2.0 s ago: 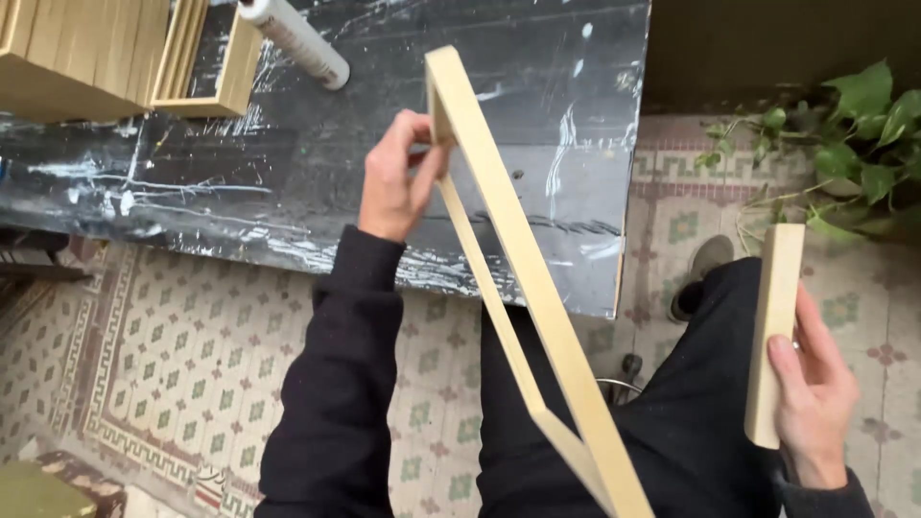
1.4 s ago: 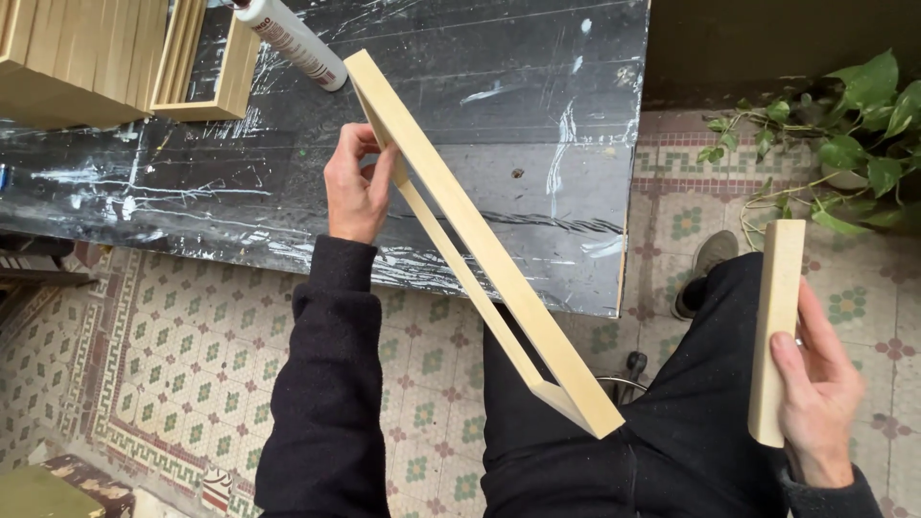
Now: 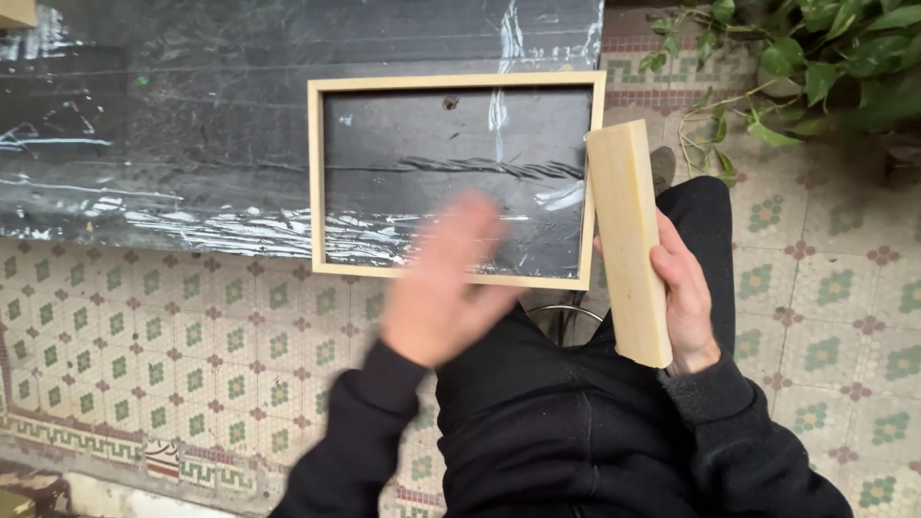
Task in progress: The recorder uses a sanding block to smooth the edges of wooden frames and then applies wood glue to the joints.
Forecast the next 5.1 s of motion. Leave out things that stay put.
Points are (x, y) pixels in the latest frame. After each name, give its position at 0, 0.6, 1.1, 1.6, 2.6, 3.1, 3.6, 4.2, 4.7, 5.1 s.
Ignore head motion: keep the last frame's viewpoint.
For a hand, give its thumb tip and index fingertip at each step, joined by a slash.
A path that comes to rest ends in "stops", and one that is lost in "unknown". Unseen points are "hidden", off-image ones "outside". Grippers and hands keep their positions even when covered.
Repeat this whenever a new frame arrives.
long wooden sanding block: (629, 242) (613, 255) (619, 179) (612, 130) (612, 175) (608, 251) (607, 292) (596, 148) (616, 85) (616, 128)
left hand: (516, 286)/(496, 215) (562, 291)/(574, 267) (568, 299)/(583, 233) (561, 289)/(575, 224) (565, 296)/(577, 218) (569, 307)/(585, 202) (570, 308)/(592, 208) (566, 303)/(581, 208) (569, 300)/(587, 201) (564, 307)/(580, 204)
right hand: (658, 248)/(628, 201) (628, 262)/(638, 216) (611, 194)/(639, 143) (606, 138)/(639, 89) (604, 179)/(637, 124) (605, 246)/(632, 196) (602, 281)/(625, 226) (593, 143)/(617, 88) (615, 88)/(641, 33) (608, 121)/(635, 69)

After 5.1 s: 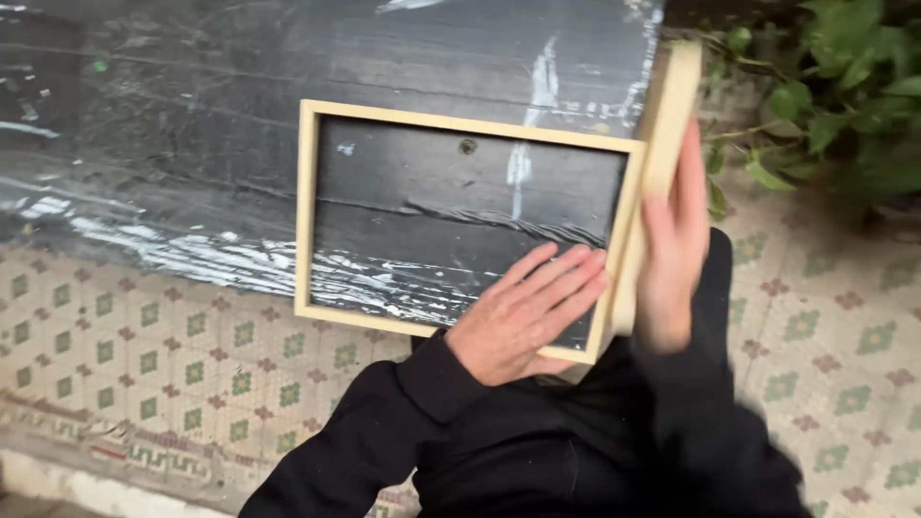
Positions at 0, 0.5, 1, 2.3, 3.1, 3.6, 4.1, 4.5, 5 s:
rectangular wooden frame: (460, 230) (463, 225) (463, 220) (457, 227) (448, 220) (468, 219) (487, 217) (495, 211) (500, 200)
long wooden sanding block: (655, 187) (670, 124) (661, 144) (643, 223) (600, 359) (617, 323) (605, 268) (593, 339) (589, 264)
left hand: (570, 369)/(607, 274) (572, 367)/(611, 273) (569, 367)/(611, 274) (568, 372)/(607, 277) (562, 367)/(598, 269) (569, 360)/(610, 271) (553, 342)/(595, 261) (550, 334)/(585, 247) (548, 329)/(582, 249)
right hand: (650, 182)/(687, 120) (674, 121)/(714, 51) (667, 159)/(703, 103) (643, 231)/(680, 173) (599, 368)/(628, 312) (615, 329)/(643, 268) (598, 276)/(627, 221) (583, 360)/(607, 304) (581, 286)/(618, 229)

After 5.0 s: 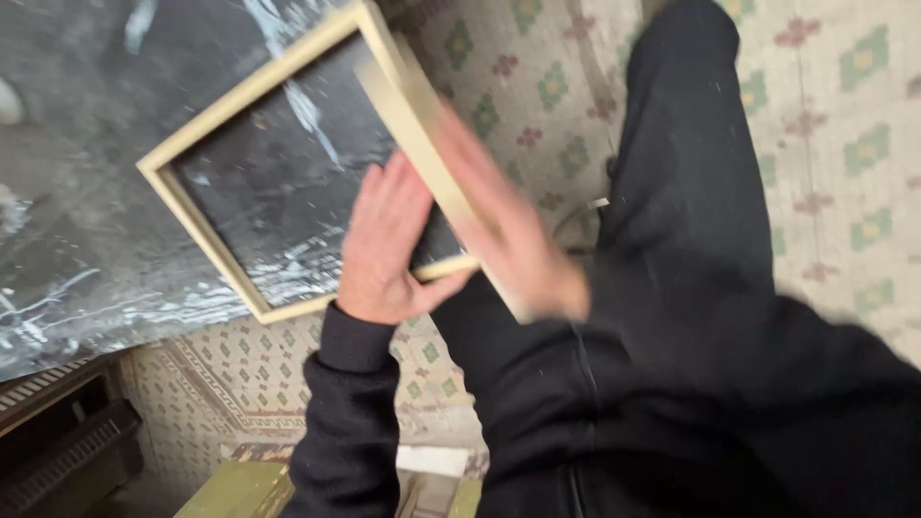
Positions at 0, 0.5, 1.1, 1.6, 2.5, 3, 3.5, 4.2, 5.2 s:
rectangular wooden frame: (314, 176) (316, 179) (298, 217) (306, 201) (318, 200) (319, 206) (328, 202) (324, 201) (319, 198)
long wooden sanding block: (440, 187) (430, 113) (472, 193) (512, 254) (497, 201) (511, 232) (515, 249) (435, 95) (502, 253)
left hand: (470, 263)/(432, 174) (474, 267)/(429, 177) (474, 274)/(418, 182) (497, 284)/(428, 181) (485, 293)/(436, 182) (479, 288)/(433, 178) (480, 278)/(433, 171) (488, 281)/(443, 184) (483, 290)/(432, 190)
right hand: (455, 211)/(441, 135) (415, 111)/(404, 34) (473, 211)/(465, 128) (508, 276)/(524, 185) (491, 216)/(513, 122) (508, 225)/(524, 143) (502, 243)/(534, 162) (445, 121)/(418, 43) (497, 243)/(513, 162)

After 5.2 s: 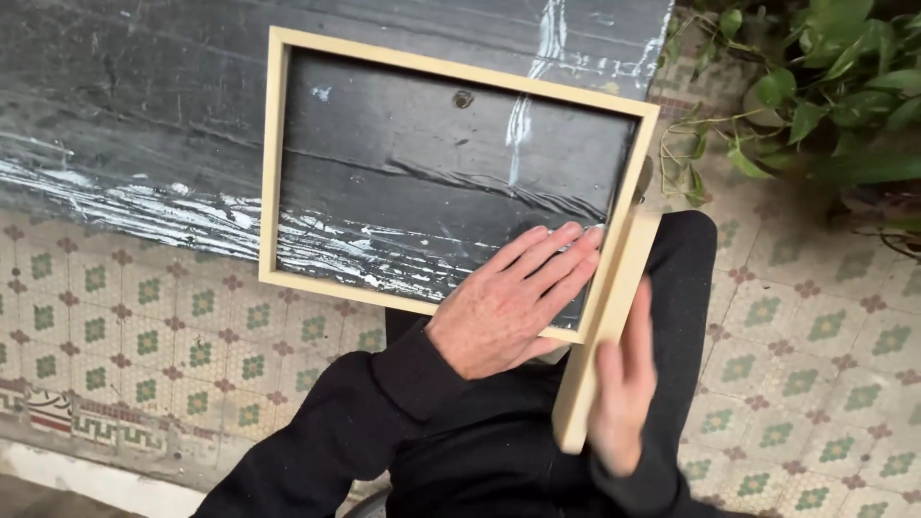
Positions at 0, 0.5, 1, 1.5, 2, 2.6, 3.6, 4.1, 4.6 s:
rectangular wooden frame: (446, 187) (441, 187) (454, 196) (464, 196) (473, 192) (536, 181) (496, 237) (512, 361) (498, 361)
long wooden sanding block: (607, 328) (595, 358) (753, 165) (684, 320) (681, 318) (722, 312) stops
left hand: (565, 350)/(593, 251) (559, 352)/(592, 255) (555, 353)/(595, 257) (569, 353)/(600, 252) (568, 354)/(572, 328) (578, 337)/(604, 230) (443, 96)/(454, 76) (452, 133)/(478, 110) (392, 114)/(420, 80)
right hand: (616, 320)/(654, 263) (580, 383)/(607, 333) (761, 161)/(811, 109) (694, 321)/(707, 284) (688, 313)/(696, 272) (727, 311)/(743, 264) (738, 312)/(756, 262) (735, 304)/(753, 254) (737, 305)/(755, 250)

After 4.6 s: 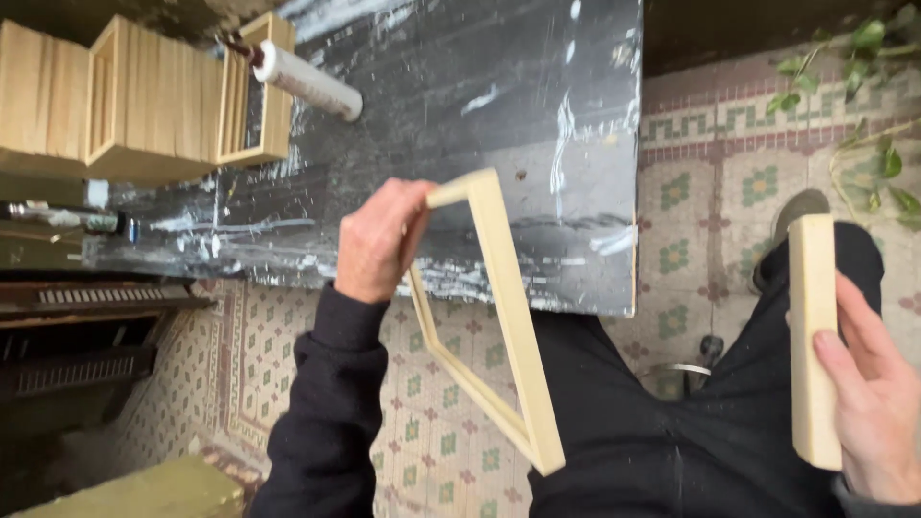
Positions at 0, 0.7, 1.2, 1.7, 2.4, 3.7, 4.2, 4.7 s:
rectangular wooden frame: (478, 319) (461, 329) (510, 250) (562, 205) (556, 189) (554, 213) (551, 212) (548, 210)
long wooden sanding block: (815, 342) (795, 341) (797, 333) (705, 316) (687, 295) (660, 283) (666, 213) (663, 192)
left hand: (429, 206)/(430, 189) (407, 214)/(409, 195) (416, 200)/(409, 184) (482, 186)/(474, 181) (585, 275)/(566, 210) (631, 339)/(628, 265) (627, 341)/(628, 270) (626, 341)/(632, 273)
right hand: (815, 334)/(830, 278) (800, 330)/(811, 279) (814, 329)/(825, 271) (736, 313)/(700, 260) (709, 295)/(680, 254) (654, 289)/(686, 242) (660, 209)/(686, 164) (662, 187)/(688, 143)

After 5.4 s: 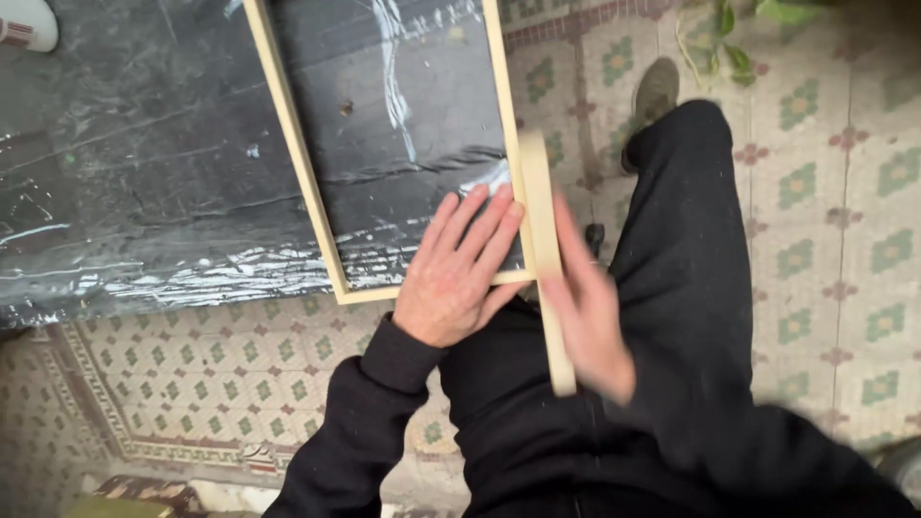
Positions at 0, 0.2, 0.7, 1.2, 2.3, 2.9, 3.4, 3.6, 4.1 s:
rectangular wooden frame: (391, 132) (398, 137) (401, 150) (396, 146) (396, 144) (397, 130) (409, 131) (403, 139) (393, 155)
long wooden sanding block: (547, 262) (533, 122) (552, 253) (551, 277) (558, 279) (554, 222) (541, 105) outside outside
left hand: (523, 283)/(512, 204) (525, 283)/(516, 209) (527, 291)/(511, 208) (528, 290)/(507, 209) (530, 291)/(518, 206) (520, 304)/(511, 214) (518, 303)/(510, 214) (512, 313)/(514, 217) (509, 326)/(511, 244)
right hand: (543, 265)/(557, 195) (524, 132)/(543, 61) (543, 263)/(567, 195) (541, 288)/(569, 219) (547, 292)/(577, 223) (553, 227)/(573, 160) (531, 91)/(562, 25) outside outside

